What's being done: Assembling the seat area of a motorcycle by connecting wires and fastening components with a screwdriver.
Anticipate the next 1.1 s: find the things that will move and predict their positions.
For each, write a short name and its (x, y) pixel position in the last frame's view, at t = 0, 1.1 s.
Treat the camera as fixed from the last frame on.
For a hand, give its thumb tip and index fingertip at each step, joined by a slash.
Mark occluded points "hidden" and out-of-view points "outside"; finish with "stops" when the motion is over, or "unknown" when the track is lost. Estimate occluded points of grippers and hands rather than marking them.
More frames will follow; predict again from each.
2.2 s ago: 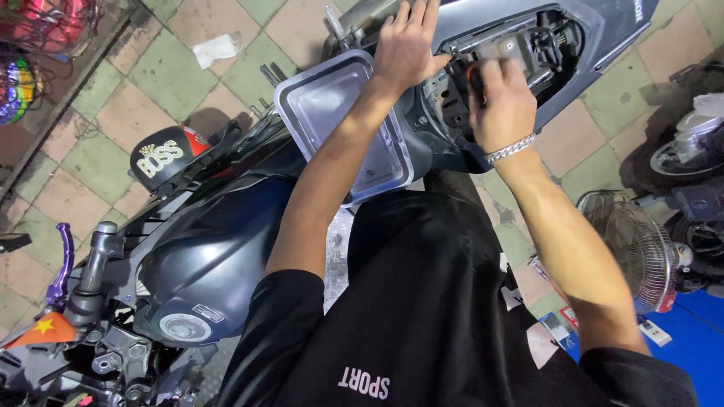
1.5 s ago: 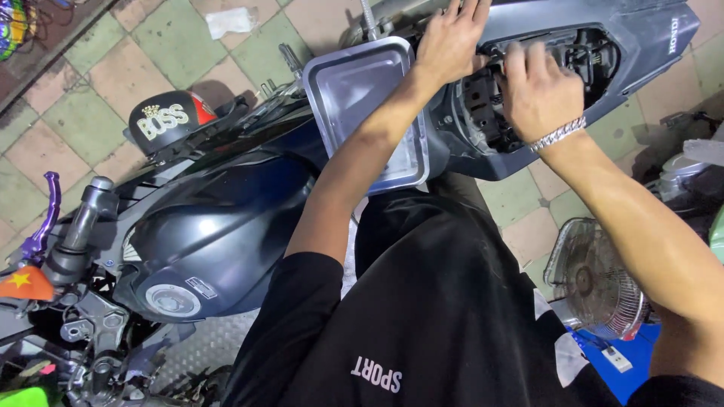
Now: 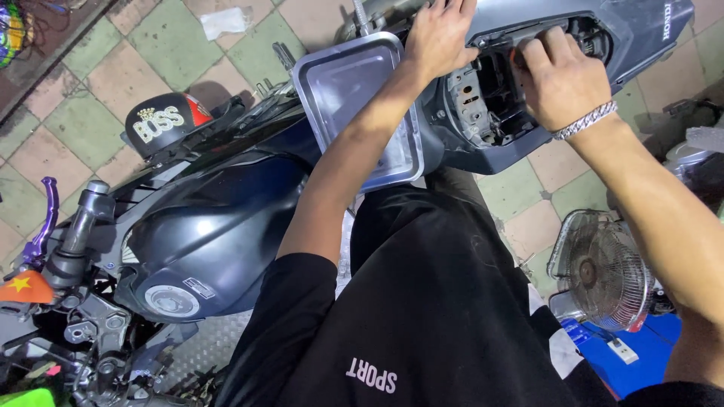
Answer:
orange-and-black screwdriver: (515, 54) (495, 61)
left hand: (480, 50)/outside (479, 47)/(467, 5)
right hand: (513, 60)/(529, 50) (487, 57)/(502, 23)

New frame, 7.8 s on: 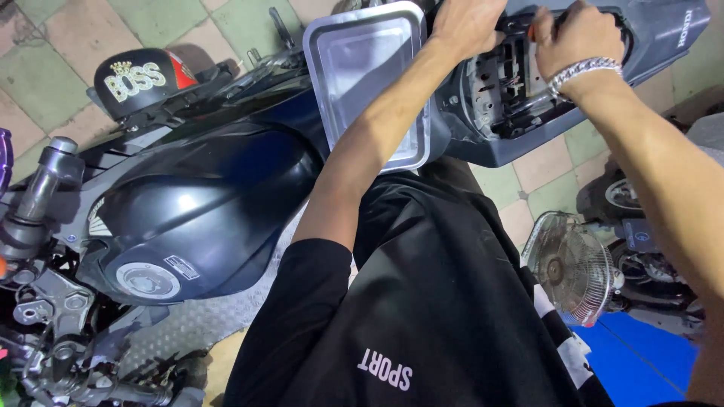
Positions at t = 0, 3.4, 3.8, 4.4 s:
orange-and-black screwdriver: (532, 34) hidden hidden (564, 310)

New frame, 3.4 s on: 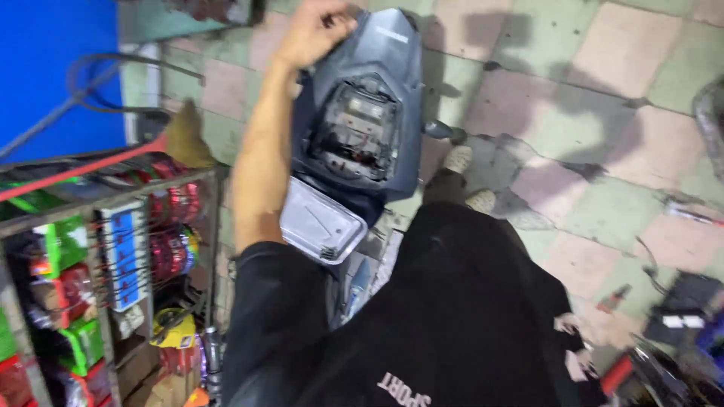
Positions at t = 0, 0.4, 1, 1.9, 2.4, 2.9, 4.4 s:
orange-and-black screwdriver: hidden hidden (615, 270) (665, 376) (667, 349) (668, 332) hidden
bunch of dark bolts: hidden hidden (626, 228) (706, 352) hidden hidden hidden
left hand: (352, 25)/(356, 18) (339, 30)/(324, 21) (625, 232)/(629, 234) (705, 358)/(702, 351) (642, 297)/(641, 299) (619, 270)/(612, 267) (644, 268)/(647, 265)

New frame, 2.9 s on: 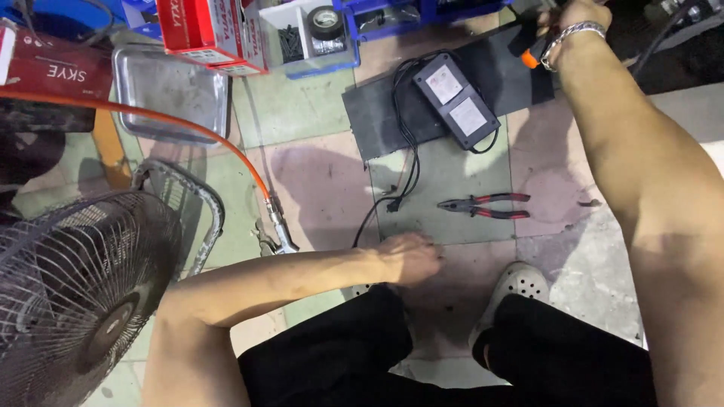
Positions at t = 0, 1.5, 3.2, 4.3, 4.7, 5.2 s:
clear plastic tub of wires: hidden (432, 239) (359, 186) stops
left hand: (428, 268)/(431, 269) (405, 234)/(402, 218) (449, 221)/(472, 210) (461, 227)/(467, 218) (453, 224)/(464, 214) (457, 220)/(467, 214)
right hand: outside/(568, 0) (495, 233)/(495, 196) (491, 229)/(494, 217) stops

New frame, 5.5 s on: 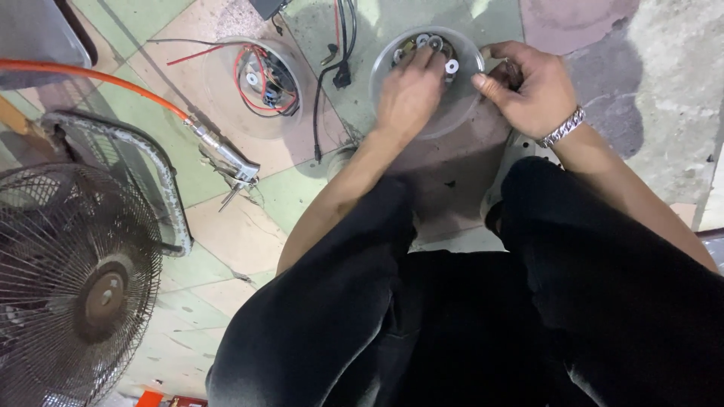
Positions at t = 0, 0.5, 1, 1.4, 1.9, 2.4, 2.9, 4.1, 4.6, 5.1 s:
silver washer: hidden (428, 68) (376, 300) hidden outside outside outside outside outside outside
left hand: (433, 75)/(442, 63) (430, 86)/(426, 80) (360, 316)/(380, 300) unknown
right hand: (477, 79)/(486, 55) (482, 79)/(492, 54) (649, 254)/(672, 232) unknown

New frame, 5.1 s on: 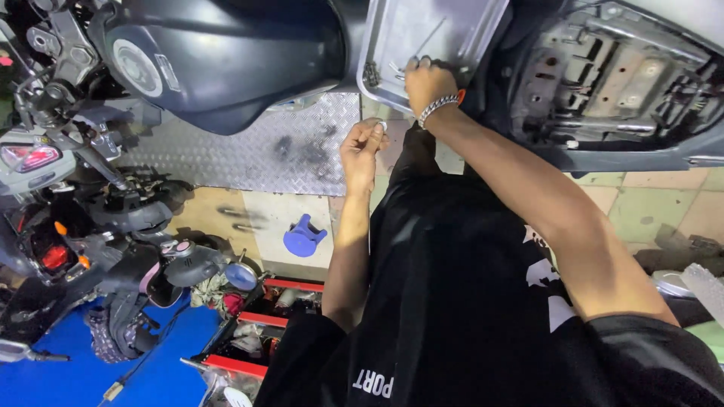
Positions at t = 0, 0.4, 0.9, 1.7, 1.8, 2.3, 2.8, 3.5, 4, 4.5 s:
orange-and-black screwdriver: (459, 96) (494, 116) (551, 148) (576, 126) (577, 124) (582, 122) (581, 121) (579, 121) stops
silver washer: (381, 127) (371, 103) (529, 48) (557, 42) (555, 40) (555, 40) (556, 39) (543, 40) stops
small dark screw: (468, 88) (508, 91) (563, 96) (581, 91) (581, 88) (587, 87) (587, 86) (584, 86) (582, 88) (577, 88)
left hand: (379, 129)/(378, 124) (373, 106)/(374, 103) (527, 54)/(533, 45) (549, 48)/(532, 55) (548, 47)/(529, 57) (549, 51)/(541, 47) (552, 52)/(544, 44) (536, 57)/(530, 46) stops
right hand: (411, 90)/(417, 70) (415, 89)/(422, 92) (554, 101)/(556, 109) (549, 99)/(553, 94) (549, 100)/(552, 94) (553, 99)/(557, 91) (552, 99)/(555, 90) (549, 99)/(553, 90) stops

